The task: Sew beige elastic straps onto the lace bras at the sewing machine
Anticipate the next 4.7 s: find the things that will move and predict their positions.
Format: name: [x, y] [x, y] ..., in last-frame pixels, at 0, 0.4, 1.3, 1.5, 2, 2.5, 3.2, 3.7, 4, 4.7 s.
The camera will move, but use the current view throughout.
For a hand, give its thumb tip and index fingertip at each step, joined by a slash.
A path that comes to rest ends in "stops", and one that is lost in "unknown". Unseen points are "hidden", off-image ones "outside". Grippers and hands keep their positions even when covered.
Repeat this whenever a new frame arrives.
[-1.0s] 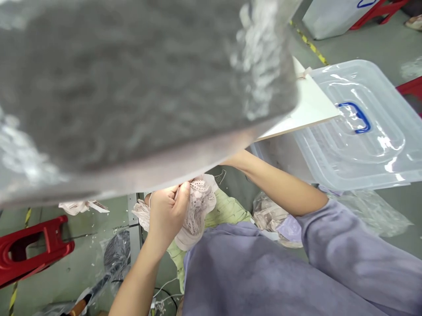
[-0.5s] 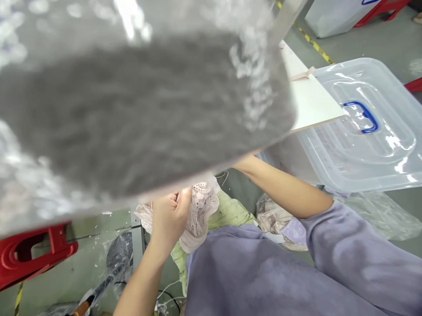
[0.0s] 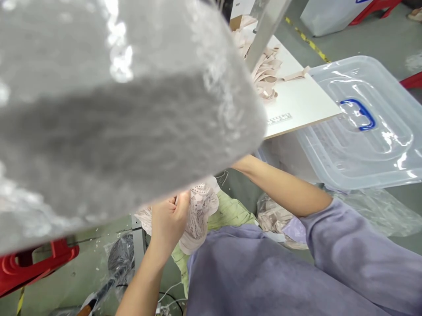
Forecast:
beige lace bra: [199, 211] [203, 196] [210, 197] [209, 195] [195, 196] [190, 195] [200, 191] [200, 196] [203, 198] [208, 201]
left hand: [186, 188]/[193, 182] [183, 192]/[189, 184] [191, 193]/[195, 183] [187, 194]/[189, 182] [216, 198]/[203, 178] [209, 196]/[201, 176] [198, 197]/[185, 179] [174, 188]/[174, 191] [177, 187]/[175, 188] [195, 190]/[189, 189]
right hand: [187, 156]/[190, 155] [184, 155]/[187, 152] [189, 152]/[190, 149] [192, 151]/[193, 149] [189, 153]/[190, 151] [185, 148]/[182, 146] [186, 149]/[182, 146] [184, 149]/[183, 147] [186, 149]/[185, 145] [191, 150]/[194, 148]

